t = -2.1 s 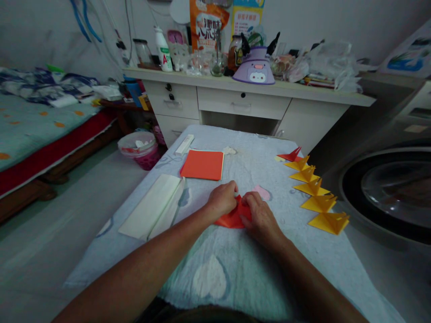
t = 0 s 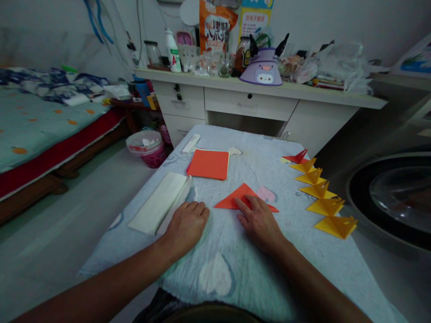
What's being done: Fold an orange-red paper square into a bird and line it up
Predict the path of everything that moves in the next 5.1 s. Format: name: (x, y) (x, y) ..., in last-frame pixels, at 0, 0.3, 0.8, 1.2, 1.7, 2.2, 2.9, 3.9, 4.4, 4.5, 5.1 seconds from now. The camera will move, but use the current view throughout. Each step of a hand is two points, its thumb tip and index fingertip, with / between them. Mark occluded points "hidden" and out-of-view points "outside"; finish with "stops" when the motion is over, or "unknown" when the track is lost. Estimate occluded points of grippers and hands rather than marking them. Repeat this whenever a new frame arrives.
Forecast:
left hand: (200, 215)/(206, 214) (225, 218)/(234, 208) (226, 221)/(228, 215) (224, 218)/(228, 213) (221, 219)/(226, 217) (220, 218)/(227, 215) (223, 220)/(231, 211) (231, 214)/(228, 200) (224, 215)/(236, 200) (222, 215)/(237, 198) (217, 214)/(236, 195)
right hand: (240, 215)/(236, 200) (235, 220)/(233, 203) (232, 231)/(230, 209) (235, 232)/(232, 209) (261, 235)/(257, 212) (279, 236)/(277, 214) (238, 236)/(236, 212) (259, 209)/(260, 193) (273, 205)/(266, 202) (274, 205)/(267, 203) (265, 205)/(264, 202)

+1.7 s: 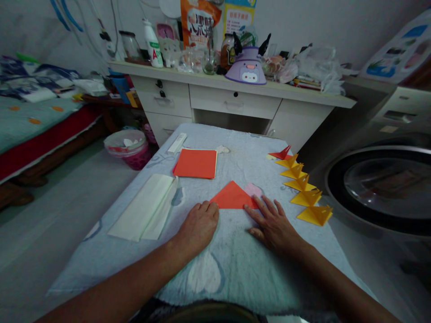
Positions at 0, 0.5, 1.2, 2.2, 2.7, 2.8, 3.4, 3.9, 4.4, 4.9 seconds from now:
orange-red paper square: (233, 197) (233, 197) (234, 196) (233, 198) (237, 198) (237, 197) (236, 195) (232, 197) (229, 202) (228, 205)
left hand: (210, 218)/(215, 215) (209, 217)/(216, 214) (211, 219)/(220, 210) (220, 212)/(216, 198) (212, 213)/(224, 198) (211, 213)/(225, 196) (205, 213)/(224, 193) (207, 208)/(222, 191) (210, 203)/(217, 203) (213, 218)/(225, 211)
right hand: (249, 230)/(245, 208) (266, 229)/(264, 209) (227, 233)/(225, 209) (247, 205)/(248, 189) (260, 200)/(253, 198) (260, 200)/(254, 199) (252, 201)/(251, 198) (243, 219)/(242, 199) (246, 208)/(237, 204) (243, 217)/(234, 205)

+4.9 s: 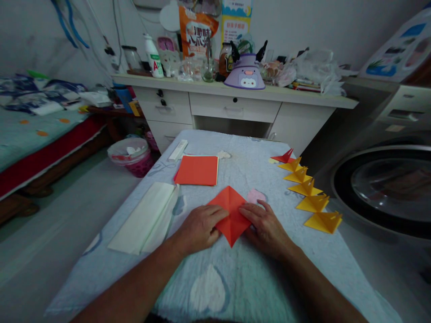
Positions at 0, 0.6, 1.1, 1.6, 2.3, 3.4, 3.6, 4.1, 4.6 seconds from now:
orange-red paper square: (231, 214) (230, 204) (231, 202) (232, 202) (231, 215) (230, 218) stops
left hand: (216, 227)/(228, 220) (222, 207)/(222, 203) (227, 202)/(221, 198) (227, 205)/(224, 205) (230, 204)/(229, 210) (230, 206)/(226, 213) (230, 206)/(226, 213) (229, 206)/(225, 214) (230, 206)/(227, 210)
right hand: (247, 226)/(237, 213) (242, 206)/(245, 211) (241, 202)/(243, 205) (242, 205)/(240, 188) (237, 207)/(238, 214) stops

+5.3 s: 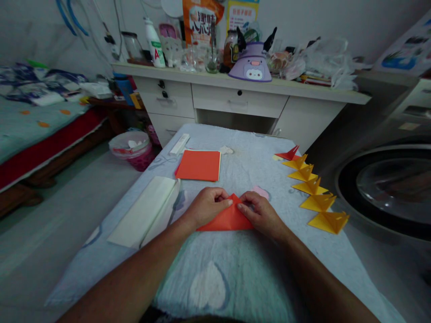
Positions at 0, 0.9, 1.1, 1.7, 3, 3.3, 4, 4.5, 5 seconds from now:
orange-red paper square: (232, 216) (235, 221) (236, 220) (233, 210) (230, 209) (229, 209) stops
left hand: (232, 202)/(228, 207) (235, 207)/(231, 212) (233, 207)/(231, 211) (228, 198)/(227, 203) (224, 197)/(224, 196) (222, 196)/(222, 197) (229, 240)/(230, 220) (200, 245)/(204, 223) (209, 232)/(209, 221)
right hand: (238, 204)/(239, 209) (240, 202)/(241, 209) (241, 201)/(243, 209) (241, 205)/(242, 209) (236, 212)/(231, 207) (238, 213)/(230, 201) (237, 212)/(230, 196) (238, 212)/(230, 198) (217, 213)/(229, 200)

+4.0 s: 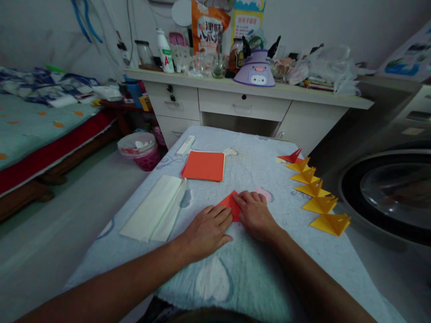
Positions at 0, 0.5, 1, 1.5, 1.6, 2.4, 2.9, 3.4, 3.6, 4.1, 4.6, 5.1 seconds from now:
orange-red paper square: (233, 207) (231, 209) (230, 208) (231, 209) (232, 209) (235, 209) (236, 208) (237, 212) (236, 203) (239, 202) (239, 191) (240, 191)
left hand: (232, 238)/(233, 219) (205, 242)/(208, 221) (213, 229)/(213, 219) (215, 237)/(218, 226) (213, 237)/(216, 225) (210, 235)/(213, 226) (220, 222)/(220, 198) (225, 214)/(222, 208) (222, 207)/(221, 207) (218, 207)/(225, 210) (213, 202)/(222, 197) (215, 206)/(220, 204)
right hand: (240, 212)/(233, 196) (241, 212)/(233, 198) (221, 212)/(233, 199) (233, 216)/(235, 195) (238, 216)/(237, 194) (273, 220)/(271, 197) (261, 203)/(257, 196) (250, 207)/(248, 204) (251, 211)/(248, 203) (262, 210)/(260, 208) (266, 206)/(258, 202) (260, 205)/(263, 186)

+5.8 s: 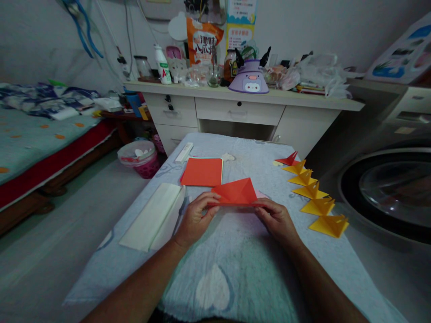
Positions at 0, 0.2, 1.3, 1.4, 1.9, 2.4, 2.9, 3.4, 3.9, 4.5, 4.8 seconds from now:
orange-red paper square: (236, 194) (235, 193) (233, 198) (234, 198) (231, 203) (230, 205) (233, 208) (234, 210) (237, 209) (236, 208) (233, 201)
left hand: (216, 207)/(220, 206) (218, 208)/(219, 207) (218, 206)/(214, 200) (219, 206)/(210, 190) (220, 207)/(215, 187) (220, 202)/(220, 198) (221, 203)/(222, 201) (221, 201)/(223, 201) (227, 211)/(224, 206) (221, 205)/(220, 208) (218, 201)/(218, 201)
right hand: (256, 209)/(250, 207) (253, 211)/(251, 205) (247, 211)/(246, 215) (247, 211)/(248, 216) (246, 212)/(245, 208) (247, 209)/(252, 192) (252, 208)/(247, 206) (251, 211)/(248, 202) (252, 205)/(248, 203) (252, 203)/(248, 204) (252, 209)/(249, 200)

